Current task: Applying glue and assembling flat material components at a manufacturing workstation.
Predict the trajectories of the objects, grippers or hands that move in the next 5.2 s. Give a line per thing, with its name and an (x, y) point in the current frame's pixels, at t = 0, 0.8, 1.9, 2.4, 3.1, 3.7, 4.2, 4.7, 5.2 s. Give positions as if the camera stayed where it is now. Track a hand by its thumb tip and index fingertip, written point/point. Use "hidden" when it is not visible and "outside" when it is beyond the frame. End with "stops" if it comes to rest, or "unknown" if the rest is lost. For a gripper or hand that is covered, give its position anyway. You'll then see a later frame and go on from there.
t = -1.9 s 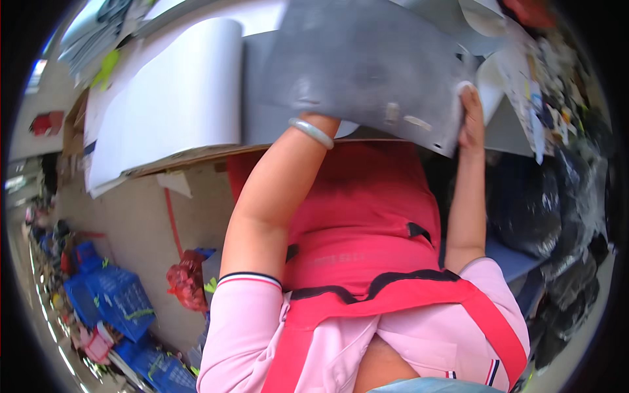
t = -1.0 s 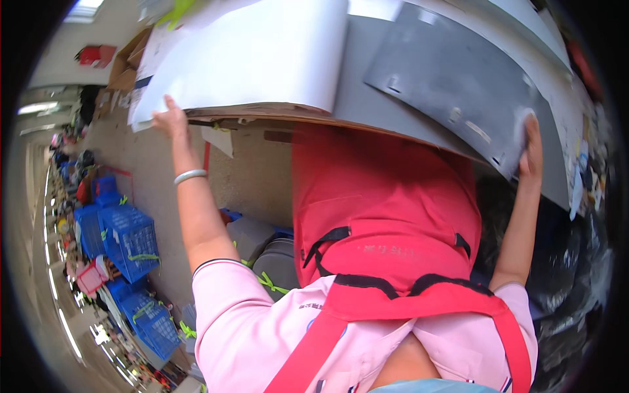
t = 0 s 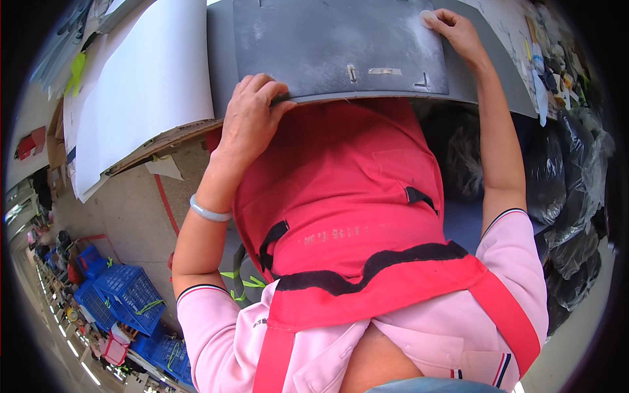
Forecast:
dark gray slotted template: (339, 41) (338, 47) (337, 44) (337, 46) (339, 42) (334, 43) (339, 42) (330, 42) (327, 41)
white round chalk: (427, 18) (422, 21) (428, 62) (420, 84) (429, 36) outside outside outside outside
left hand: (289, 102)/(282, 91) (288, 102)/(279, 99) (375, 53)/(379, 39) (376, 52)/(381, 37) (379, 54)/(382, 37) (379, 57)/(379, 37) (381, 56)/(382, 36) (387, 57)/(381, 34) (390, 57)/(384, 32)
right hand: (427, 19)/(428, 22) (424, 21)/(430, 28) (429, 63)/(427, 61) (424, 87)/(425, 81) (426, 37)/(426, 36) outside outside outside outside

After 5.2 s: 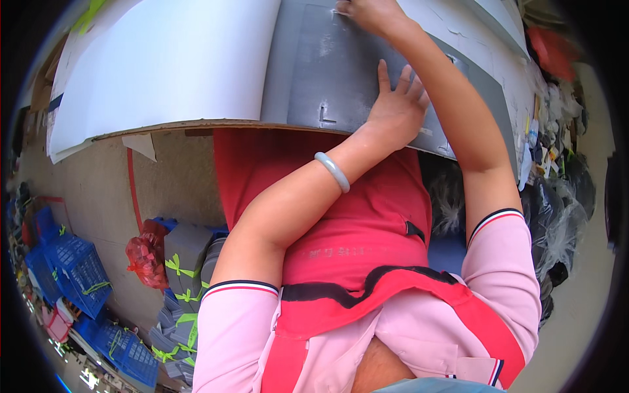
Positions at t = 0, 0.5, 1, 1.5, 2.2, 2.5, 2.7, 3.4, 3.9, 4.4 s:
dark gray slotted template: (374, 74) (378, 72) (386, 73) (381, 71) (385, 79) (392, 78) (384, 70) (388, 54) (385, 57) (382, 60)
white round chalk: (340, 10) (342, 17) (334, 106) (331, 108) (469, 96) (465, 90) (463, 71) (457, 71) hidden hidden
left hand: (425, 110)/(428, 87) (426, 111)/(429, 86) (426, 109)/(428, 90) (425, 108)/(426, 89) (423, 106)/(426, 89) (420, 104)/(430, 90) (419, 160)/(433, 151) (375, 123)/(378, 119) (378, 132)/(378, 120) (378, 132)/(375, 125)
right hand: (345, 2)/(351, 4) (344, 12)/(348, 16) (332, 98)/(334, 97) (332, 109)/(337, 100) (463, 91)/(465, 92) (466, 87)/(461, 86) (462, 78)/(456, 75) (459, 70)/(454, 72) stops

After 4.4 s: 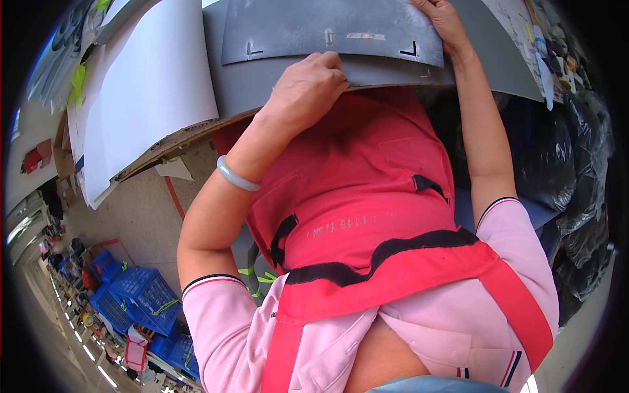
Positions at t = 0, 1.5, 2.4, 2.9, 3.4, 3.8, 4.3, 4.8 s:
dark gray slotted template: (332, 18) (338, 22) (380, 21) (333, 26) (339, 34) (339, 40) stops
white round chalk: hidden (469, 28) (471, 25) (417, 2) (424, 8) stops
gray sheet with white back: (378, 72) (503, 2) (154, 89) stops
left hand: (344, 86)/(339, 80) (414, 27)/(418, 10) (113, 165)/(108, 176) (272, 85)/(265, 78) (289, 97)/(282, 87) (290, 99)/(284, 94) stops
right hand: outside (465, 27)/(461, 22) (479, 28)/(468, 21) (415, 2)/(419, 6) (423, 10)/(427, 14) (425, 14)/(429, 16) (425, 16)/(431, 18) (423, 15)/(436, 22)

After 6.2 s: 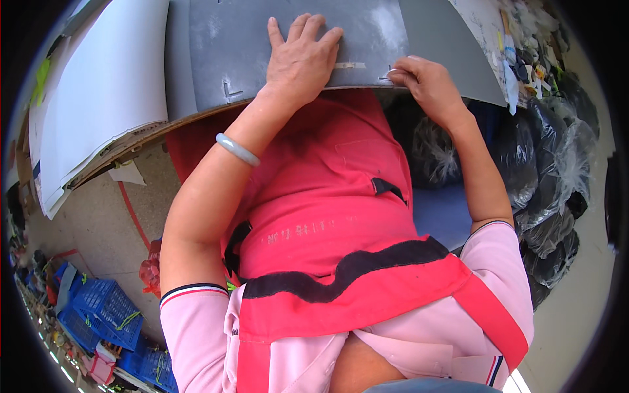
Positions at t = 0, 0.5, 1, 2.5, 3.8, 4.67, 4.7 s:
white round chalk: (393, 73) (400, 58) outside outside (240, 76) (401, 5) (402, 5)
left hand: (332, 47)/(338, 30) (331, 45)/(338, 27) (335, 52)/(341, 33) (341, 54)/(345, 30) (348, 48)/(346, 27) (340, 47)/(340, 31) (337, 46)/(338, 30)
right hand: (392, 76)/(394, 68) (397, 53)/(400, 50) outside outside (240, 78)/(240, 70) (400, 2)/(403, 6) (400, 1)/(402, 5)

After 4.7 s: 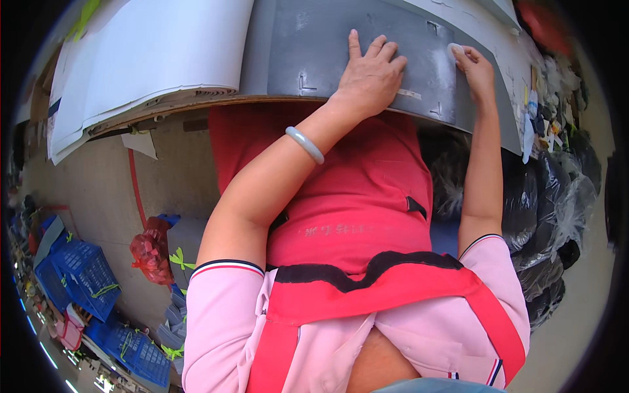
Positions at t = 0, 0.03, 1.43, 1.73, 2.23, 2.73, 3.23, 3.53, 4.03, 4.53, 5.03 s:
dark gray slotted template: (364, 54) (364, 54) (367, 33) (395, 24) (355, 94) (382, 67) (378, 52) stops
white round chalk: (455, 51) (456, 51) (446, 41) (479, 47) (470, 82) (472, 76) (457, 56) (449, 50) (444, 47) stops
gray sheet with white back: (503, 113) (503, 113) (503, 113) (503, 113) (509, 66) (148, 15) (167, 37) stops
left hand: (402, 76)/(405, 62) (400, 75)/(403, 61) (336, 92)/(353, 84) (418, 113)/(431, 108) (384, 61)/(391, 52) (64, 53)/(68, 54) (90, 75)/(75, 76) (312, 92)/(315, 81) (306, 98)/(304, 83) stops
right hand: (455, 49)/(456, 52) (455, 48)/(455, 51) (451, 39)/(445, 39) (484, 50)/(471, 44) (469, 81)/(459, 74) (474, 81)/(464, 72) (460, 57)/(454, 56) (449, 50)/(447, 52) (446, 50)/(448, 59) (443, 48)/(447, 55) (444, 46)/(448, 54)

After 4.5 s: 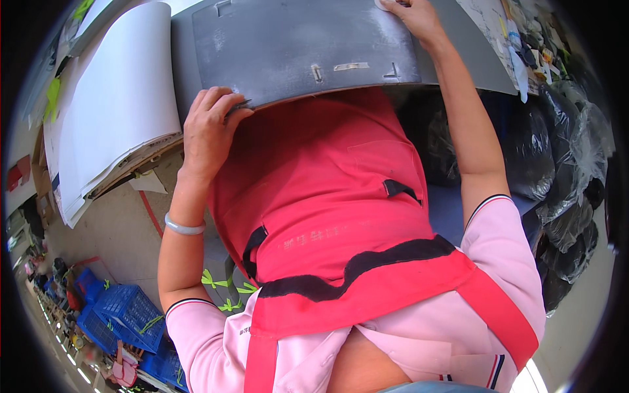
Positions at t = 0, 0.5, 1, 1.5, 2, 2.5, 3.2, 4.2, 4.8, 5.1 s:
dark gray slotted template: (303, 41) (304, 40) (317, 42) (297, 42) (300, 44) (298, 40) hidden (292, 38) stops
white round chalk: (382, 4) (381, 4) (390, 4) (394, 55) (400, 66) (399, 27) outside (227, 2) (233, 5) (242, 57)
left hand: (245, 110)/(238, 99) (245, 109)/(238, 96) (335, 65)/(330, 63) (329, 51)/(331, 35) (331, 49)/(333, 33) (333, 49)/(336, 31) unknown
right hand: (382, 1)/(392, 8) outside/(391, 6) (385, 2)/(389, 4) (394, 55)/(391, 55) (398, 72)/(399, 67) (394, 30)/(396, 29) outside (219, 0)/outside outside (236, 49)/(242, 49)

